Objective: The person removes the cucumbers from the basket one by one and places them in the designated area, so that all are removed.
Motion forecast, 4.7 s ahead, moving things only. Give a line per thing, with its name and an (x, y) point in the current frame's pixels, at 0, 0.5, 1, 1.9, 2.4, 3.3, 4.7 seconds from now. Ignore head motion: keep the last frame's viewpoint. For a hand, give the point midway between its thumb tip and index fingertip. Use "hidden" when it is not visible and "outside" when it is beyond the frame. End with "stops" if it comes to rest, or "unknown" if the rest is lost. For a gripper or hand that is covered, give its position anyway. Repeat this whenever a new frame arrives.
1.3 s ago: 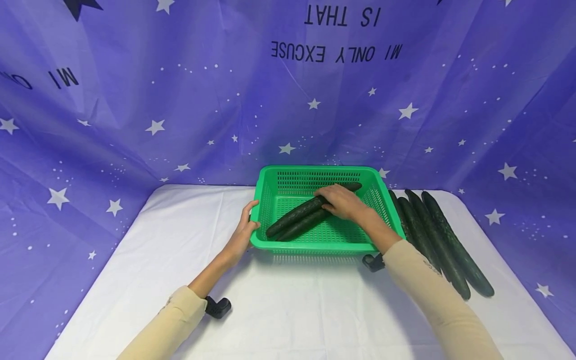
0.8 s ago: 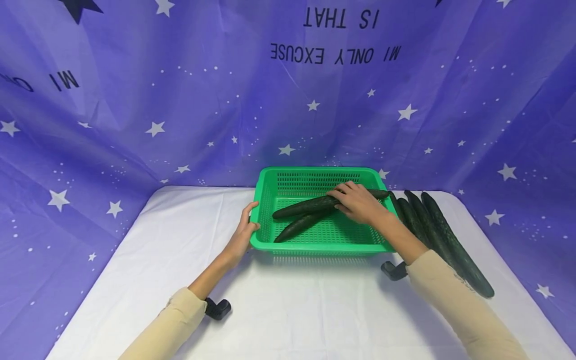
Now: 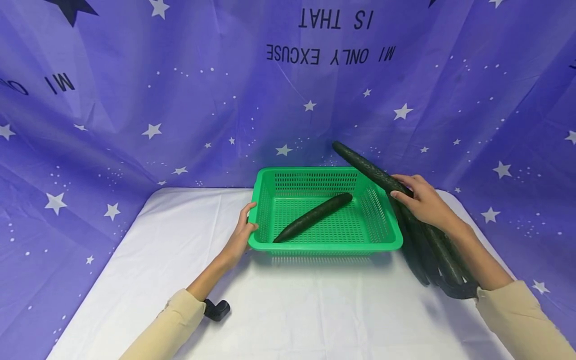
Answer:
dark green cucumber: (385, 181) (446, 209) (471, 229) (462, 239) stops
right hand: (393, 185) (447, 206) (471, 223) (460, 231) (458, 233) (413, 211) (323, 210)

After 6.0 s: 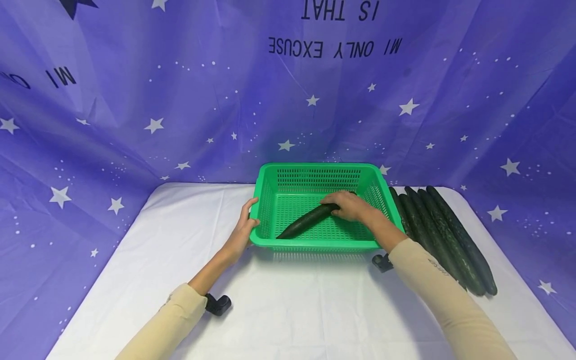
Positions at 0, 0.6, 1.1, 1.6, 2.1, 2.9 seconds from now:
dark green cucumber: (316, 214) (316, 213) (332, 198) (377, 193) (433, 200) (485, 223)
right hand: (325, 210) (329, 209) (347, 199) (389, 198) (446, 209) (493, 228)

